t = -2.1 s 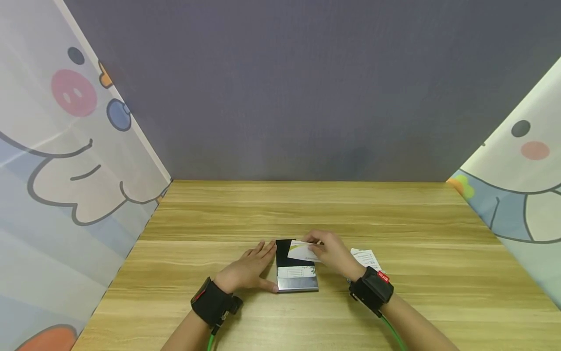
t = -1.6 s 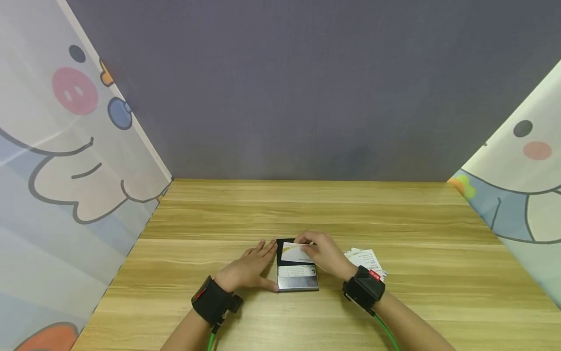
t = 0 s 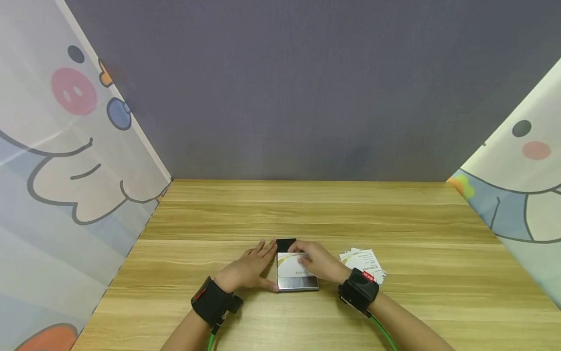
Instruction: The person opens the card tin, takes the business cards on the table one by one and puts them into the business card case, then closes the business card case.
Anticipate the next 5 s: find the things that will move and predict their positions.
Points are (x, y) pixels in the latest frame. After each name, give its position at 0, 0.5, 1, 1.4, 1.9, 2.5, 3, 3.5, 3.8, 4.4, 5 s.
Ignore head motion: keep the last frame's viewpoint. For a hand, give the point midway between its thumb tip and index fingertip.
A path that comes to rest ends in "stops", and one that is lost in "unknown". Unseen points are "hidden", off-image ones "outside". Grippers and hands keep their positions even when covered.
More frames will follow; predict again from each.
right hand: (293, 263) (294, 270) (298, 270) (302, 268) (326, 265) (358, 267) (363, 267) stops

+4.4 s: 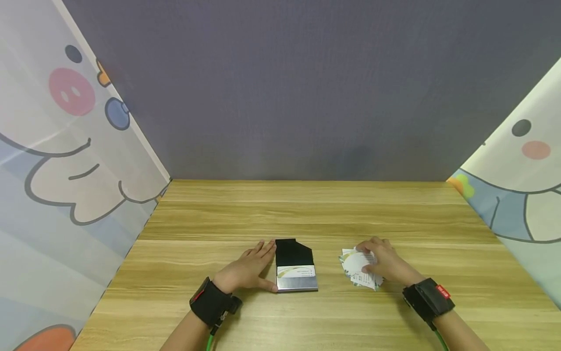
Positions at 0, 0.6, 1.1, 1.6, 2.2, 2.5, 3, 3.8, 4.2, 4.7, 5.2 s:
white business card with yellow curve: (359, 260) (358, 258) (358, 252) (342, 250) (317, 251) (303, 253) (296, 258) (295, 267) stops
right hand: (363, 265) (363, 263) (364, 250) (348, 245) (320, 248) (306, 250) (298, 255) (297, 266) (298, 271) (316, 266) (343, 265)

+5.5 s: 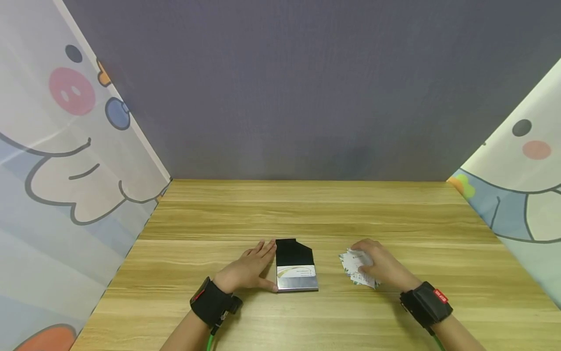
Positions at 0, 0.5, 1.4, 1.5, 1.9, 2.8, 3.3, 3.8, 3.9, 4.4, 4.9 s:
business card with green leaf pattern: (357, 259) (359, 259) (359, 259) (358, 258) (354, 256) (320, 250) (301, 252) (296, 259) (296, 261) (296, 268) (295, 272)
right hand: (358, 265) (366, 266) (365, 263) (365, 260) (364, 253) (328, 246) (310, 249) (303, 255) (303, 257) (302, 264) (302, 268)

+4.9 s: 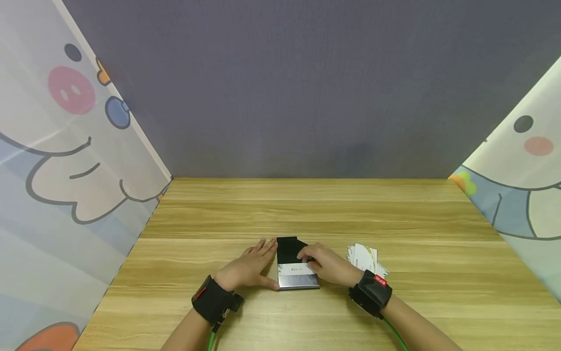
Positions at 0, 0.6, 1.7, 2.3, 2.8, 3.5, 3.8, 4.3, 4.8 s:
white business card with dark text: (365, 258) (365, 258) (363, 260) (364, 258) (364, 256) (349, 249) (336, 246) (320, 247) (304, 251)
right hand: (303, 267) (322, 261) (361, 261) (362, 259) (362, 255) (358, 240) (346, 240) (326, 243) (312, 248)

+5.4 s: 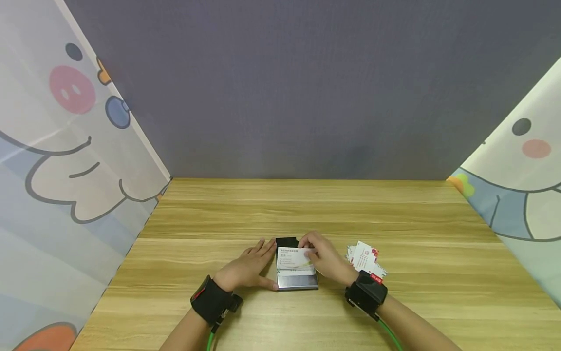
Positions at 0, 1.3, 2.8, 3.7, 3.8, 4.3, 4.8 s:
white business card with dark text: (295, 258) (295, 270) stops
business card with red flowers: (365, 257) (365, 257) (358, 263) (354, 263) (352, 263) (336, 263) (334, 262)
loose pile of business cards: (366, 264) (366, 264) (361, 269) (356, 268) (353, 268) (338, 268) (335, 267)
right hand: (302, 255) (303, 270) (358, 256) (363, 265) (360, 265) (344, 266) (340, 265)

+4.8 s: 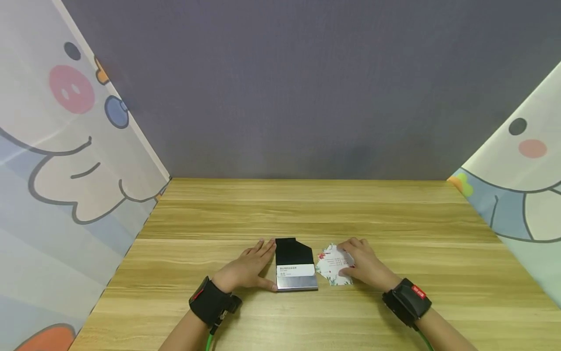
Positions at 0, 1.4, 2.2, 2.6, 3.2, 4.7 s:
business card with red flowers: (334, 262) (330, 250) (297, 252) (294, 258) (295, 265) (294, 271)
right hand: (340, 265) (339, 248) (303, 250) (299, 255) (299, 262) (307, 267)

